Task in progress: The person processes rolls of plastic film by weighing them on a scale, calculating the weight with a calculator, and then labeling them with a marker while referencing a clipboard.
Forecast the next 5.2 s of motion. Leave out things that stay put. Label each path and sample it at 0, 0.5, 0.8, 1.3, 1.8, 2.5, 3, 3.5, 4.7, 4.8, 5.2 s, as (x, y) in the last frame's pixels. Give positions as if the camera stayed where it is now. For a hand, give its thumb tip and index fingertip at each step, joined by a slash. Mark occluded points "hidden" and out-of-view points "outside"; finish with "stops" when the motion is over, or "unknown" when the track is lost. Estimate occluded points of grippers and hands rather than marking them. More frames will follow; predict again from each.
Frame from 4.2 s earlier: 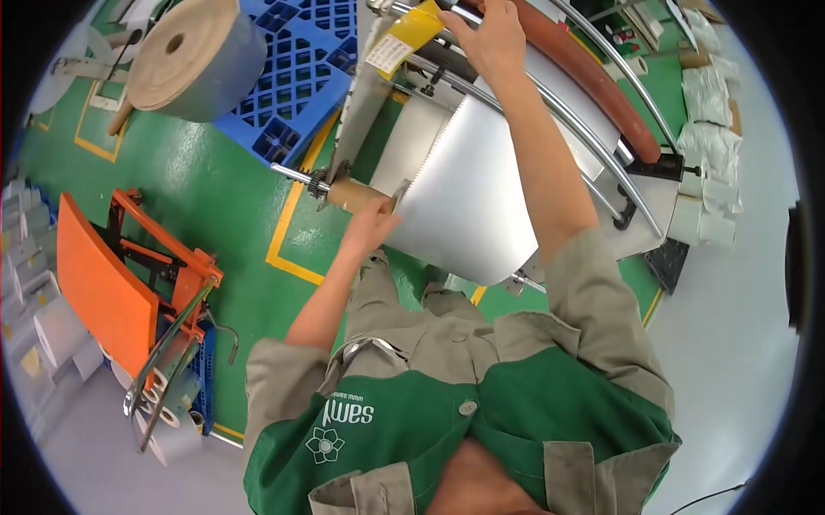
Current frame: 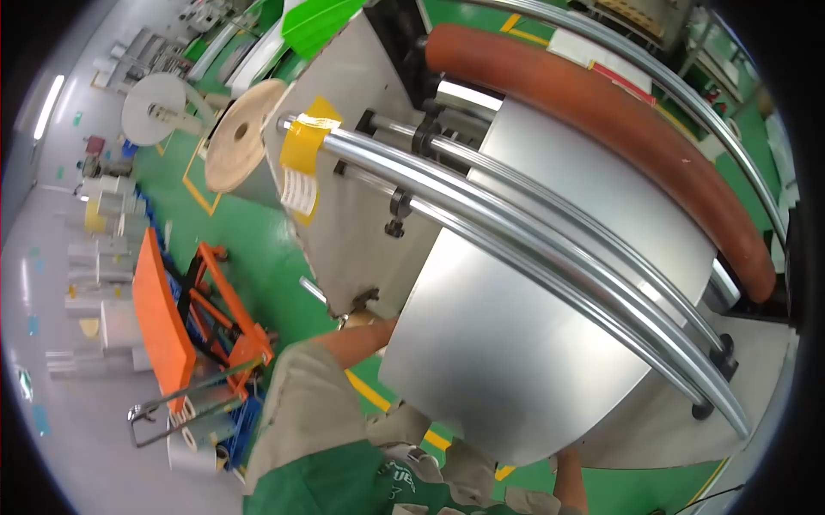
roll of silver plastic film: (474, 393) (473, 373) (470, 381) (477, 376) (473, 372) (459, 378) (461, 382) (488, 391) (477, 379) (473, 379) (481, 387)
right hand: (544, 431)/(554, 413) (537, 403)/(545, 381) (536, 430)/(542, 415) (550, 397)/(542, 391) (558, 408)/(550, 406) (547, 392)/(550, 383) (539, 428)/(555, 406) (545, 428)/(554, 416) (555, 394)/(546, 392) (542, 395)/(540, 392) (526, 432)/(547, 421)

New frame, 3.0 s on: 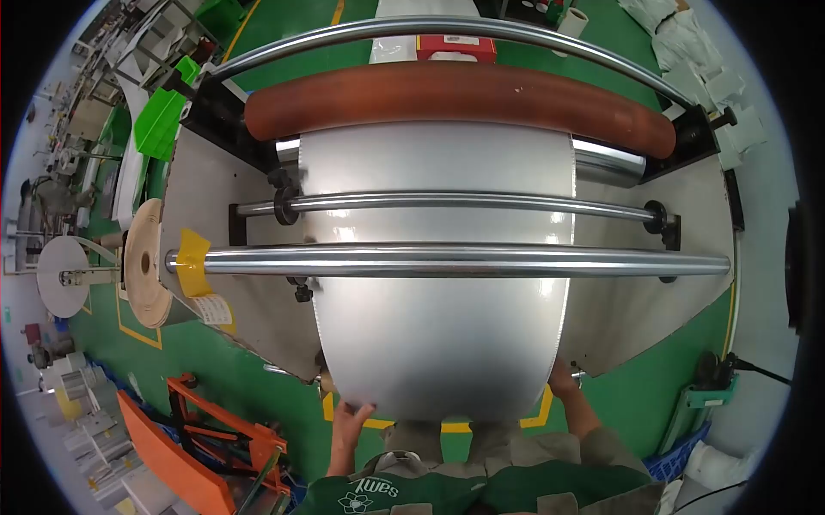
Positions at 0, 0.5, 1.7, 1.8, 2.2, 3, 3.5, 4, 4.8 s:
roll of silver plastic film: (441, 376) (470, 368) (455, 364) (452, 366) (462, 369) (467, 363) (463, 366) (468, 364) (465, 371)
left hand: (368, 404)/(361, 387) (406, 376)/(385, 354) (397, 367)/(370, 354) (399, 363)/(373, 350) (403, 378)/(382, 369) (398, 358)/(391, 349) (402, 329)/(389, 334) (409, 335)/(393, 337) (407, 325)/(389, 333)
right hand: (534, 371)/(537, 345) (541, 367)/(543, 352) (530, 336)/(522, 337) (519, 344)/(518, 341) (526, 381)/(539, 360) (532, 361)/(531, 350) (521, 331)/(529, 330) (527, 334)/(533, 336) (522, 320)/(528, 329)

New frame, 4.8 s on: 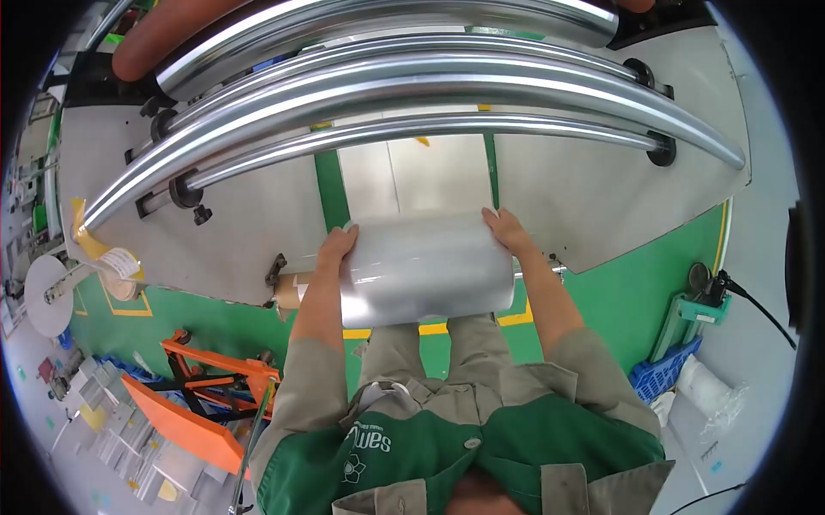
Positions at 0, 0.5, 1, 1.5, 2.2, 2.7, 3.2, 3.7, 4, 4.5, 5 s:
roll of silver plastic film: (427, 269) (424, 254) (432, 265) (433, 275) (432, 259) (424, 262) (432, 272) (426, 262) (434, 260) (445, 270) (429, 262)
left hand: (356, 225)/(341, 237) (348, 219)/(334, 228) (357, 210)/(342, 221) (363, 230)/(347, 238) (354, 281)/(340, 271) (351, 229)/(337, 234) (353, 272)/(340, 267) (347, 244)/(338, 253) (349, 243)/(344, 256) (351, 257)/(344, 269) (344, 235)/(343, 242)
right hand: (486, 208)/(495, 218) (483, 204)/(495, 203) (488, 200)/(503, 207) (486, 222)/(497, 237) (508, 269)/(514, 252) (489, 221)/(498, 229) (507, 267)/(511, 257) (507, 211)/(497, 222) (496, 230)/(487, 234) (512, 279)/(508, 281) (505, 273)/(499, 270)

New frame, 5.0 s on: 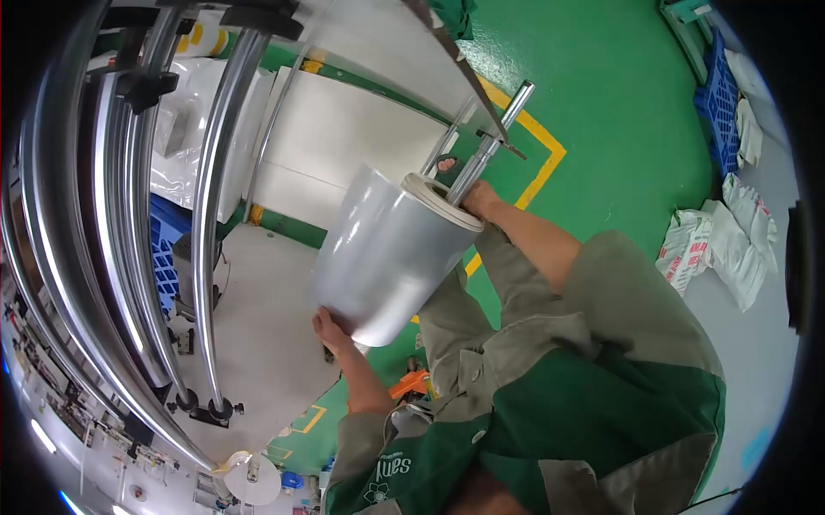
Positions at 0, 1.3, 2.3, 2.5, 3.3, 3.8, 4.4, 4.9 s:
roll of silver plastic film: (391, 255) (397, 264) (394, 280) (393, 294) (396, 315) (398, 316) (397, 298) (399, 289)
yellow tape strip with white label: (232, 462) (232, 462) (232, 462) (232, 462) (228, 464) outside (333, 467) (465, 394)
left hand: (322, 304)/(331, 303) (341, 305)/(329, 306) (362, 323)/(353, 331) (360, 326)/(356, 333) (362, 325)/(360, 333) (363, 326)/(359, 332) (358, 320)/(357, 326) (357, 319)/(356, 326)
right hand: (460, 188)/(456, 188) (390, 192)/(411, 179) (438, 217)/(437, 198) (403, 228)/(392, 203) (215, 479)/(202, 460) outside (330, 466)/(326, 493) (461, 400)/(439, 413)

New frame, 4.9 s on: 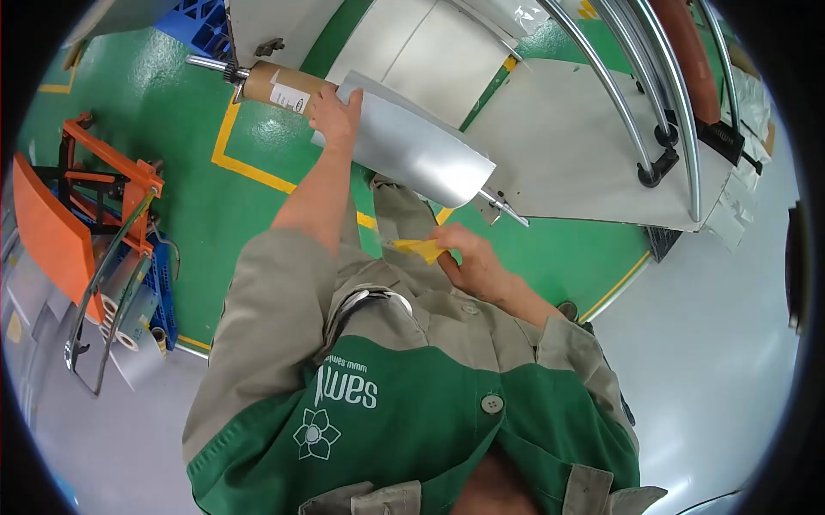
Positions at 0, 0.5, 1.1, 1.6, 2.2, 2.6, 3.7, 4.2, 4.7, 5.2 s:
yellow tape strip with white label: (418, 248) (446, 120) (444, 115) (436, 118) (427, 129) stops
left hand: (359, 93)/(334, 89) (359, 92)/(333, 88) (361, 91)/(334, 88) (362, 90)/(336, 92) (363, 91)/(336, 91) (363, 91)/(336, 87) (426, 170)/(415, 138) (439, 161)/(423, 128) (392, 188)/(377, 175) (424, 170)/(423, 136)
right hand: (438, 248)/(440, 234) (456, 123)/(470, 100) (434, 130)/(471, 97) (432, 128)/(458, 102) (432, 124)/(445, 104) (432, 122)/(435, 105) (435, 126)/(449, 104) stops

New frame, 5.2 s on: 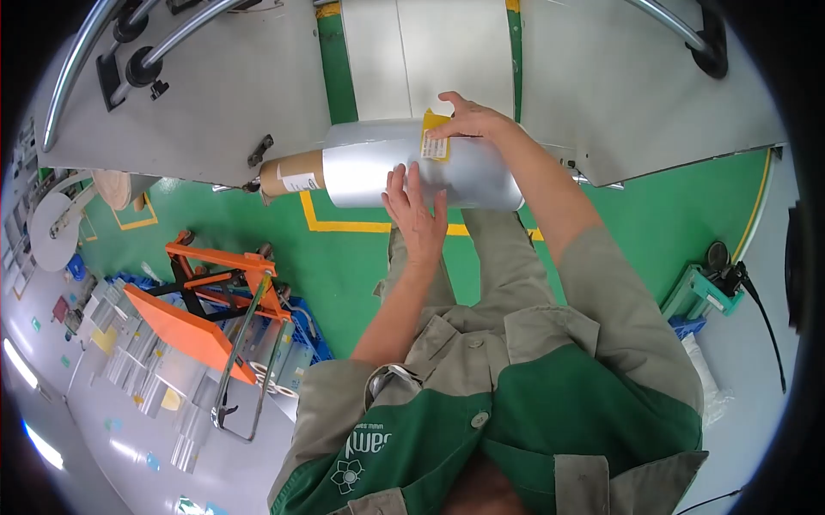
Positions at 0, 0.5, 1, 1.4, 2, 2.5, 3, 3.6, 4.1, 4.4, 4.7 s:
roll of silver plastic film: (421, 165) (421, 164) (413, 162) (411, 162) (410, 163) (409, 163) (406, 161) (404, 159) (396, 158) (410, 163) (409, 160)
yellow tape strip with white label: (436, 136) (436, 137) (439, 138) (441, 140) (431, 125) (422, 121) (426, 123) (431, 137) (436, 139) (434, 139) (421, 141)
left hand: (441, 196)/(409, 167) (421, 153)/(391, 127) (425, 136)/(401, 120) (422, 136)/(403, 123) (406, 130)/(405, 123) (404, 127)/(397, 119) (424, 133)/(390, 111) (430, 137)/(388, 106) (425, 137)/(383, 105) (416, 134)/(385, 106) (402, 136)/(387, 111)
right hand: (433, 139)/(444, 96) (432, 138)/(444, 97) (432, 132)/(439, 105) (431, 116)/(428, 117) (422, 76)/(425, 77) (413, 77)/(413, 74) (412, 87)/(415, 86) (410, 114)/(415, 115) (429, 111)/(436, 110) (414, 118)/(426, 130) (427, 127)/(429, 100)

